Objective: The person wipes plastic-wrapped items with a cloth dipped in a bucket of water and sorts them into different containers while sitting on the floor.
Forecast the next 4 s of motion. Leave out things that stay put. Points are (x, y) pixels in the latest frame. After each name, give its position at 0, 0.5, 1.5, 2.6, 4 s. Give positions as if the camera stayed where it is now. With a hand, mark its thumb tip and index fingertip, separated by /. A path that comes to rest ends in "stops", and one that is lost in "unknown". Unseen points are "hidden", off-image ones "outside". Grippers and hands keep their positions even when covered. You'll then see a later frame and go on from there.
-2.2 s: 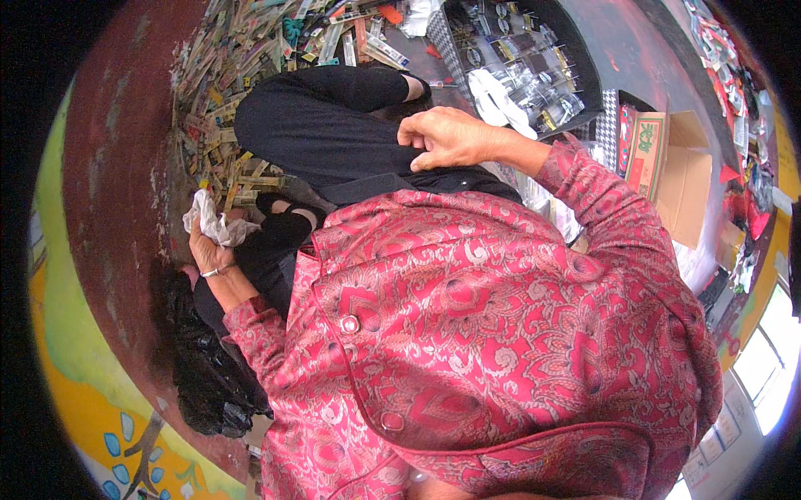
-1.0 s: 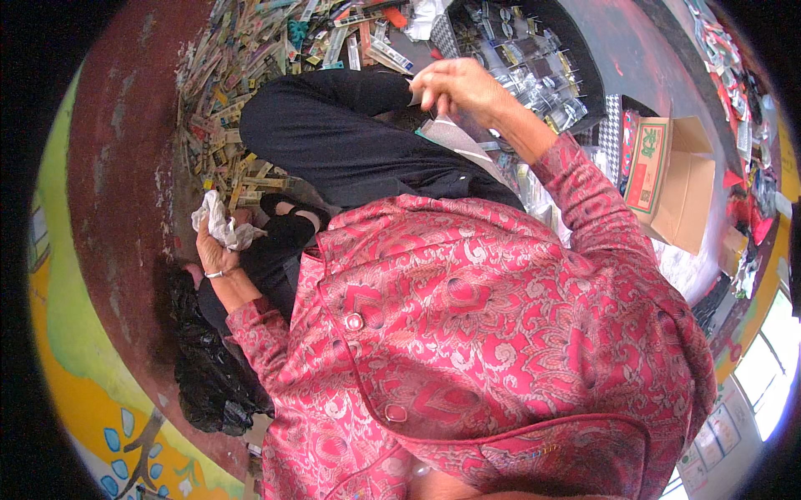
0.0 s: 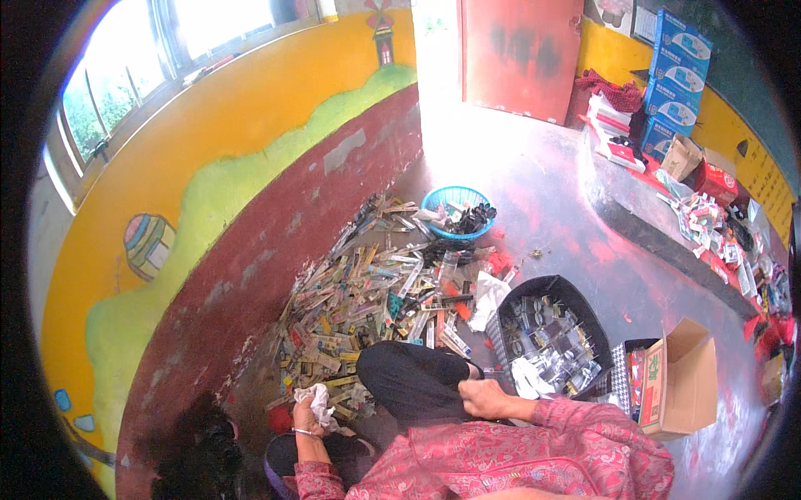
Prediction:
white wiping cloth: (318, 405) (309, 394) (313, 387) (328, 354) (329, 307)
left hand: (311, 392)/(316, 385) (301, 378)/(308, 372) (306, 375)/(313, 367) (309, 337)/(314, 323) (305, 336)/(305, 335)
right hand: (465, 400)/(469, 394) (477, 341)/(477, 341) (419, 370)/(416, 355) (327, 352)/(325, 342) (323, 282)/(323, 287)

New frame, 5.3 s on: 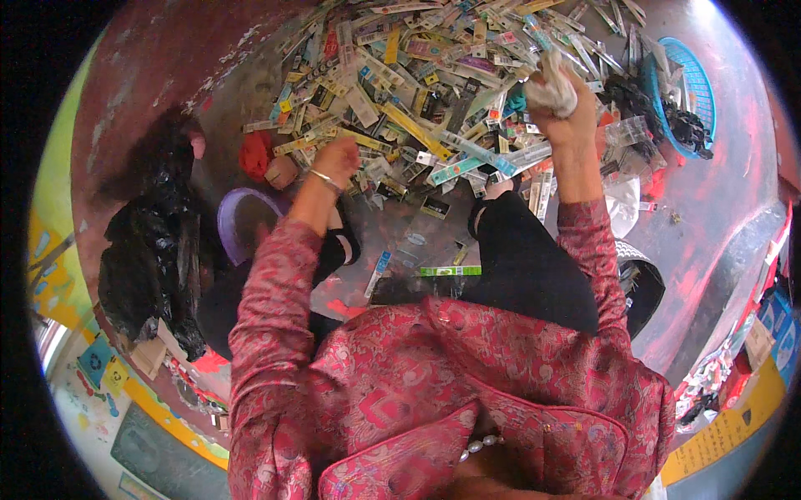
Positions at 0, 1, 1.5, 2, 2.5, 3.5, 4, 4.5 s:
white wiping cloth: (551, 87) (528, 111) (520, 117) (521, 118) (518, 122) (461, 136) (459, 126) (457, 117)
clear pack of pen refills with black header: hidden hidden hidden (398, 144) (438, 123) (341, 170) (329, 149) (340, 141)
narrow yellow refill packet: hidden hidden hidden (388, 137) (434, 105) (339, 160) (342, 188) (361, 180)
left hand: (348, 139)/(351, 139) (344, 125)/(348, 127) (366, 107)/(339, 114) (391, 153)/(392, 151) (448, 132)/(444, 128) (360, 147)/(360, 149) (343, 148)/(343, 135) (351, 135)/(354, 122)
right hand: (563, 65)/(549, 61) (537, 97)/(527, 92) (526, 100)/(516, 97) (528, 105)/(519, 102) (524, 104)/(510, 101) (455, 119)/(459, 126) (423, 111)/(426, 101) (449, 105)/(453, 91)

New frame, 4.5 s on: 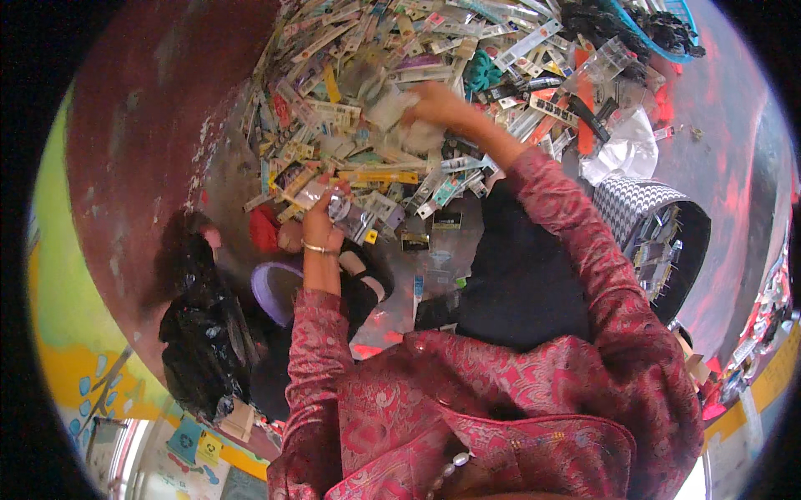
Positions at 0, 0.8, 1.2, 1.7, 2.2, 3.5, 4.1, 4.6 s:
white wiping cloth: (419, 129) (407, 196) (415, 187) (259, 367) (250, 318) (281, 282) (278, 317) (312, 282)
clear pack of pen refills with black header: (323, 200) hidden hidden (369, 364) (217, 278) (168, 270) (164, 277) (160, 282)
clear pack of pen refills with black header: (378, 90) (349, 162) (312, 172) (345, 339) (322, 334) (183, 265) (195, 304) (203, 272)
narrow yellow refill packet: (358, 227) (365, 209) (329, 231) hidden hidden (258, 291) (283, 332) (265, 299)
left hand: (330, 191)/(329, 175) (308, 160)/(355, 132) (331, 175)/(322, 136) (325, 340)/(300, 252) (309, 341)/(291, 277) (138, 272)/(135, 235) (171, 309)/(163, 246) (156, 278)/(157, 240)
right hand: (404, 122)/(405, 104) (388, 194)/(388, 185) (400, 188)/(387, 175) (274, 361)/(236, 371) (247, 310)/(220, 310) (221, 294)/(251, 233) (259, 326)/(270, 306) (325, 278)/(286, 266)

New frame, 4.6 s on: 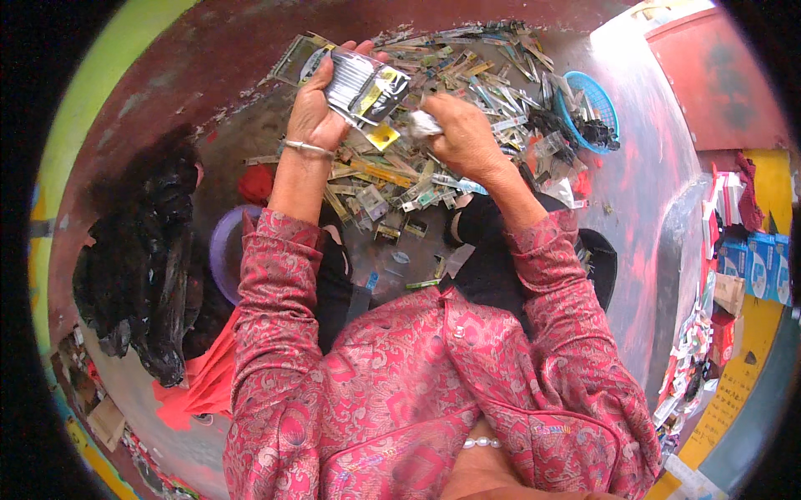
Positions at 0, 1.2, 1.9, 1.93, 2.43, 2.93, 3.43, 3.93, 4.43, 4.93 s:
white wiping cloth: (423, 124) (437, 130) (405, 100) (406, 97) (486, 53) (501, 101) (403, 136) (464, 94) (494, 58) (437, 133)
clear pack of pen refills with black header: (313, 65) (343, 79) (392, 74) (390, 70) (377, 101) (370, 125) (321, 87) (351, 79) (373, 94) (302, 76)
clear pack of pen refills with black header: (357, 82) (390, 98) (434, 122) (437, 128) (430, 113) (443, 101) (362, 99) (390, 107) (408, 125) (354, 93)
narrow yellow refill packet: (369, 127) (375, 153) hidden hidden hidden hidden hidden hidden hidden hidden
left hand: (331, 56)/(357, 46) (381, 83)/(392, 76) (418, 135)/(422, 108) (419, 139)/(425, 112) (396, 134)/(401, 103) (389, 121)/(393, 107) (346, 77)/(382, 70) (390, 104)/(398, 80) (405, 115)/(418, 103) (330, 71)/(358, 63)
right hand: (433, 124)/(425, 104) (425, 137)/(427, 135) (417, 99)/(426, 85) (432, 89)/(440, 77) (482, 47)/(466, 61) (487, 68)/(480, 68) (416, 133)/(397, 114) (436, 110)/(440, 86) (485, 53)/(491, 46) (440, 143)/(435, 127)

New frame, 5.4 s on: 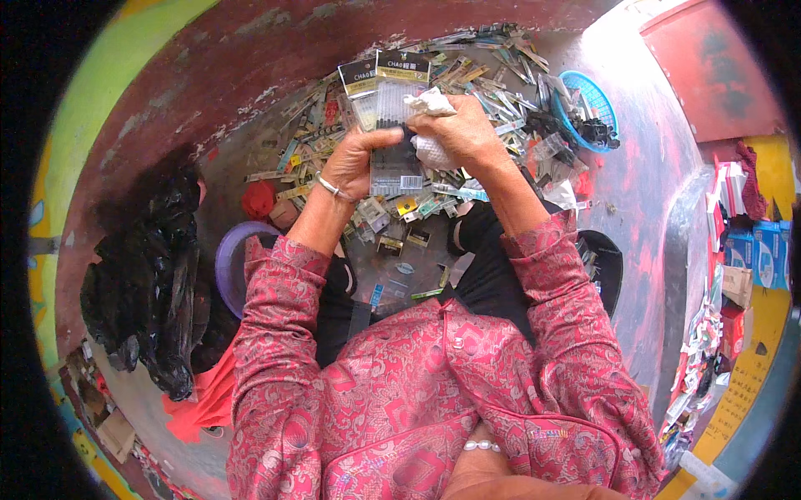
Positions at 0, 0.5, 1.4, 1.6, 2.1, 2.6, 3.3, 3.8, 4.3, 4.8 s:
white wiping cloth: (431, 125) (503, 62) (455, 106) (474, 100) (383, 145) (452, 113) (383, 143) (443, 81) (443, 106) (402, 111)
clear pack of pen refills with black header: (362, 97) (387, 107) (383, 114) (393, 157) (403, 178) (392, 160) (387, 158) (400, 155) (392, 144) (324, 123)
clear pack of pen refills with black header: (399, 122) (466, 139) (425, 141) (429, 116) (464, 91) (423, 93) (382, 107) (448, 153) (439, 131) (434, 117)
narrow yellow refill packet: hidden hidden hidden hidden hidden hidden hidden (399, 213) (396, 203) (344, 164)
left hand: (394, 128)/(408, 110) (413, 182)/(438, 140) (413, 146)/(429, 126) (390, 118)/(422, 122) (414, 158)/(417, 131) (410, 148)/(412, 121) (373, 105)/(408, 111) (392, 115)/(410, 112) (381, 110)/(395, 103) (338, 96)/(341, 91)
right hand: (413, 120)/(416, 116) (499, 44)/(514, 53) (439, 92)/(439, 88) (462, 83)/(463, 75) (396, 128)/(401, 107) (432, 91)/(437, 99) (391, 150)/(398, 141) (438, 82)/(448, 69) (423, 107)/(429, 105) (410, 117)/(415, 113)

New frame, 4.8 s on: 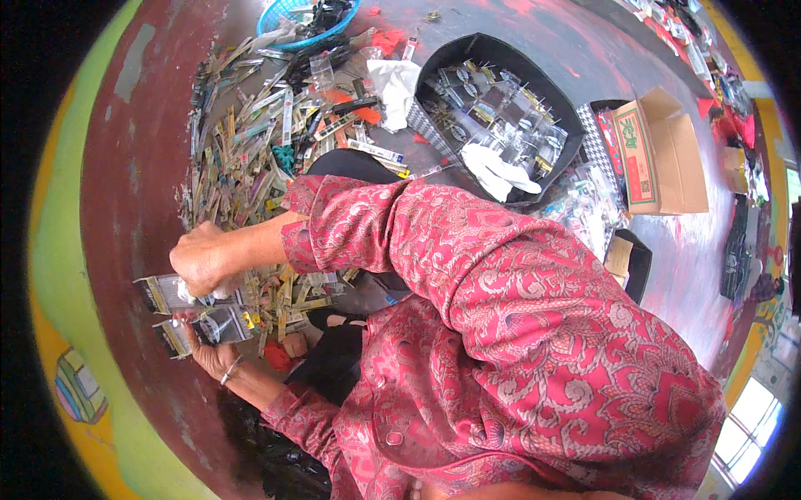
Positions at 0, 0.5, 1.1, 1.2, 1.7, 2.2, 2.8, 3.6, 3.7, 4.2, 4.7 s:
white wiping cloth: (194, 290) (435, 72) (438, 133) (440, 129) (439, 114) (439, 98) (477, 89) (176, 316) (221, 337) (181, 296) (193, 235)
clear pack of pen refills with black header: (206, 330) (215, 316) (233, 323) (237, 322) (237, 313) (239, 312) (245, 311) (194, 303) (180, 323) (232, 328) (214, 292)
clear pack of pen refills with black header: (188, 292) (453, 45) (467, 69) (467, 68) (461, 68) (460, 52) (460, 52) hidden hidden hidden hidden
narrow yellow refill packet: (244, 321) (250, 316) (267, 331) (271, 332) (278, 326) (282, 325) hidden hidden hidden (195, 320) (215, 326)
left hand: (186, 318)/(186, 306) (197, 309)/(191, 298) (216, 307)/(212, 298) (221, 307)/(217, 299) (224, 298)/(219, 288) (227, 298)/(223, 289) (231, 296)/(229, 288) (169, 310)/(167, 284) (163, 330)/(156, 302) (205, 316)/(197, 289) (190, 309)/(197, 286)
right hand: (199, 286)/(201, 273) (415, 53)/(410, 47) (434, 118)/(443, 121) (440, 113)/(448, 117) (436, 116)/(429, 104) (441, 93)/(437, 81) (475, 74)/(480, 72) (183, 308)/(169, 307) (216, 318)/(204, 323) (180, 283)/(158, 284) (174, 251)/(177, 238)

